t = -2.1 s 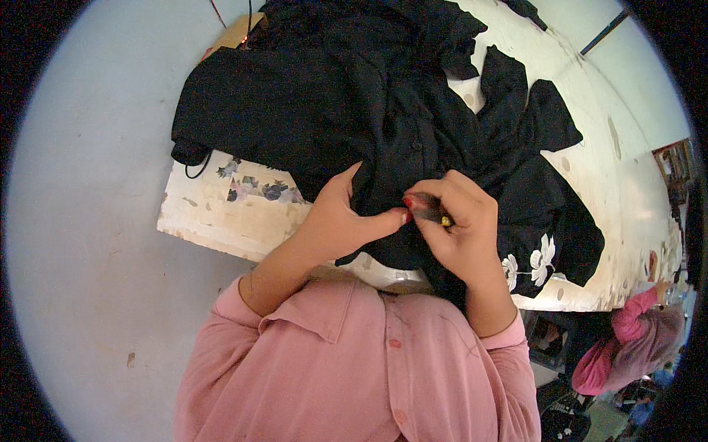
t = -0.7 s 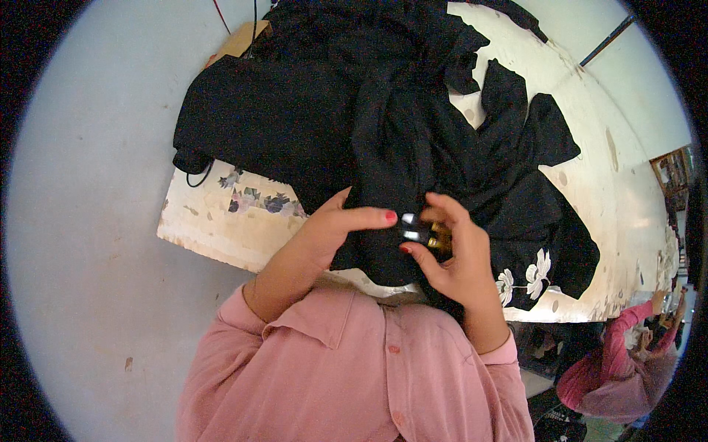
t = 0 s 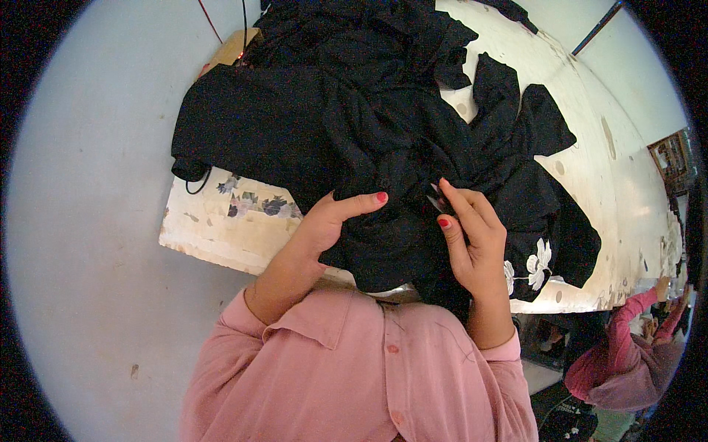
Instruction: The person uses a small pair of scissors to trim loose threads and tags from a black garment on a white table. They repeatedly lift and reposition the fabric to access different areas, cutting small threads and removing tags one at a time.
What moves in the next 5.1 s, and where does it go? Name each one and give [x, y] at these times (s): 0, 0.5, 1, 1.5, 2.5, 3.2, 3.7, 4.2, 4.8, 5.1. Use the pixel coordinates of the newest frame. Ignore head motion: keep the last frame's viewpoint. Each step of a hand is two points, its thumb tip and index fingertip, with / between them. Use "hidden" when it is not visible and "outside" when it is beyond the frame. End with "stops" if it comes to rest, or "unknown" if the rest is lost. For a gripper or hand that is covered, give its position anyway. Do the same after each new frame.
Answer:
small thread snips with yellow handle: [440, 200] [408, 195] [413, 240] [584, 219] [485, 227] [570, 220] [512, 220] [526, 219] [585, 244] [575, 250]
black buttoned shirt: [387, 177] [388, 175] [381, 172] [392, 178] [413, 178] [463, 192] [472, 198] [466, 193] [444, 183] [425, 187]
left hand: [385, 197]/[392, 189] [385, 198]/[366, 175] [379, 185]/[372, 165] [194, 137]/[204, 124] [450, 200]/[463, 189] [480, 190]/[484, 182] [483, 214]/[495, 207] [485, 210]/[496, 202] [204, 106]/[221, 80] [163, 146]/[178, 121]
right hand: [440, 216]/[444, 180] [417, 208]/[413, 179] [373, 291]/[404, 204] [552, 206]/[565, 190] [468, 231]/[488, 201] [560, 225]/[580, 197] [517, 234]/[523, 211] [522, 227]/[541, 202] [574, 234]/[585, 230] [566, 243]/[576, 238]

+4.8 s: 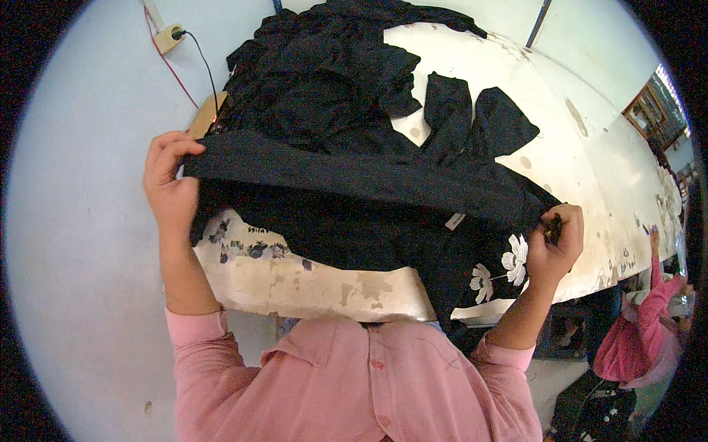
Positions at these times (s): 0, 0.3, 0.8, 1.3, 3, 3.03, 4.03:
small thread snips with yellow handle: [553, 228] [546, 237] [586, 191] [358, 210] [578, 220] [579, 220] [543, 232]
black buttoned shirt: [382, 204] [369, 212] [361, 214] [334, 213] [419, 208] [421, 208] [397, 216]
left hand: [187, 171]/[197, 149] [159, 206]/[169, 185] [206, 220]/[211, 210] [317, 245]/[304, 208] [312, 181]/[307, 169] [313, 185]/[309, 173] [326, 200]/[341, 176]
right hand: [540, 221]/[548, 214] [536, 233]/[543, 224] [566, 187]/[572, 187] [331, 220]/[320, 187] [575, 202]/[572, 185] [575, 200]/[572, 184] [498, 249]/[495, 229]

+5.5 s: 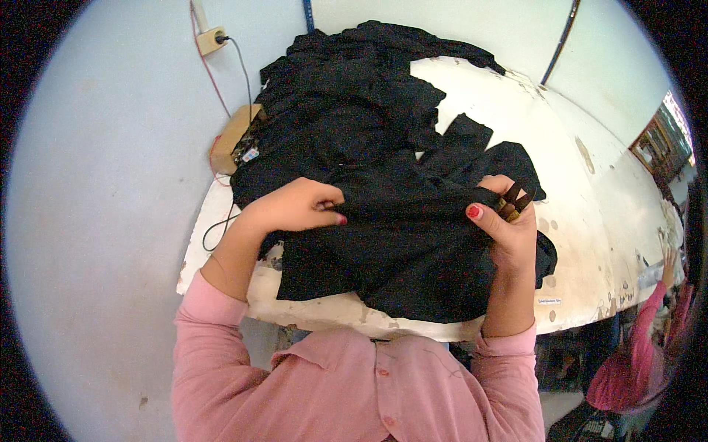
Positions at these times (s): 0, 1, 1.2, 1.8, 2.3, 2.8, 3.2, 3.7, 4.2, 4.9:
small thread snips with yellow handle: [512, 202] [540, 233] [544, 234] [532, 246] [518, 253] [479, 252] [511, 259] [511, 230] [481, 233] [475, 226]
black buttoned shirt: [398, 238] [406, 249] [412, 260] [431, 257] [426, 258] [413, 254] [418, 259] [433, 254] [431, 259] [422, 258]
left hand: [333, 218]/[332, 203] [278, 173]/[284, 137] [402, 228]/[405, 191] [406, 197]/[418, 178] [423, 246]/[422, 227] [404, 227]/[414, 200] [428, 254]/[418, 229] [443, 210]/[453, 190] [449, 215]/[462, 206] [448, 228]/[461, 206]
right hand: [464, 211]/[473, 189] [531, 240]/[533, 218] [529, 240]/[531, 219] [520, 246]/[528, 233] [480, 256]/[497, 215] [455, 249]/[460, 234] [484, 244]/[493, 233] [489, 237]/[512, 198] [479, 244]/[492, 213] [476, 237]/[482, 207]

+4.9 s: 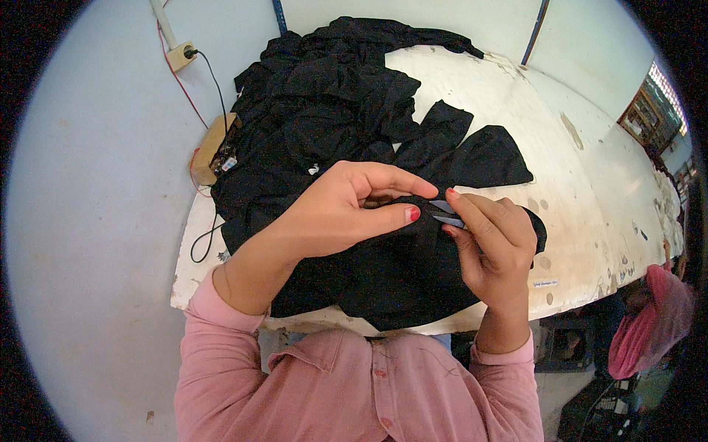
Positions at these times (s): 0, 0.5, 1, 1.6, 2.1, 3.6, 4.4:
small thread snips with yellow handle: [447, 213] [439, 208] [460, 209] [550, 210] [572, 216] [546, 225] [548, 220]
black buttoned shirt: [393, 252] [391, 250] [393, 250] [389, 251] [377, 250] [379, 263] [373, 256]
left hand: [416, 218]/[430, 194] [417, 213]/[431, 191] [414, 211]/[428, 192] [309, 236]/[305, 225] [262, 218]/[263, 209] [338, 235]/[344, 191] [296, 219]/[286, 207]
right hand: [451, 225]/[451, 193] [451, 218]/[447, 188] [445, 224]/[455, 180] [514, 201]/[516, 191] [545, 197]/[543, 193] [518, 222]/[519, 215] [533, 210]/[539, 207]

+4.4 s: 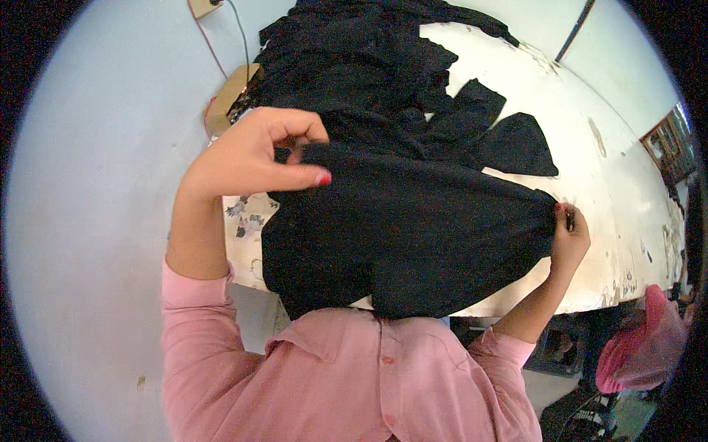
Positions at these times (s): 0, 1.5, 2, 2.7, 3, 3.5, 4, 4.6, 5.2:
small thread snips with yellow handle: [571, 219] [614, 189] [496, 253] [454, 252] [430, 269] [441, 246] [421, 256] [434, 266] [413, 242]
black buttoned shirt: [398, 227] [410, 218] [405, 212] [389, 214] [386, 215] stops
left hand: [325, 176]/[315, 162] [344, 194]/[353, 177] [299, 202]/[292, 196] [393, 214]/[407, 231] [384, 216]/[401, 245] [392, 227]/[405, 244] [395, 231]/[409, 245] [380, 215]/[400, 222] [376, 225]/[384, 218]
right hand: [558, 205]/[563, 204] [601, 176]/[606, 156] [481, 253]/[484, 241] [456, 266]/[463, 228] [414, 262]/[415, 241] [432, 251]/[431, 235] [432, 267]/[429, 240] [435, 268]/[435, 240] [423, 254]/[418, 225]

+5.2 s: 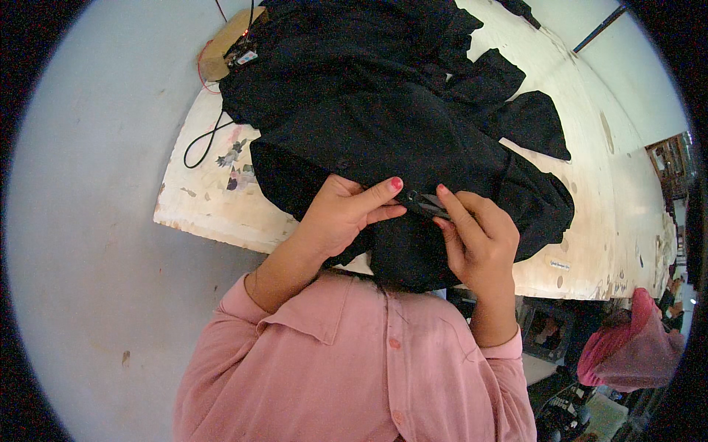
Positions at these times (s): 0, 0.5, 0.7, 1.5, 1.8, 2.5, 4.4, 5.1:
small thread snips with yellow handle: [431, 206] [421, 205] [448, 217] [409, 196] [410, 197] [439, 239] [407, 200] [432, 204]
left hand: [392, 182]/[400, 175] [396, 182]/[404, 179] [373, 163]/[388, 158] [380, 176]/[384, 175] [380, 175]/[383, 174] [395, 194]/[393, 186] [367, 174]/[380, 165] [364, 175]/[381, 173]
right hand: [440, 219]/[441, 187] [431, 217]/[428, 187] [448, 219]/[448, 189] [423, 206]/[418, 182] [424, 206]/[420, 183] [410, 244]/[405, 215] [421, 213]/[418, 179] [424, 207]/[428, 172]

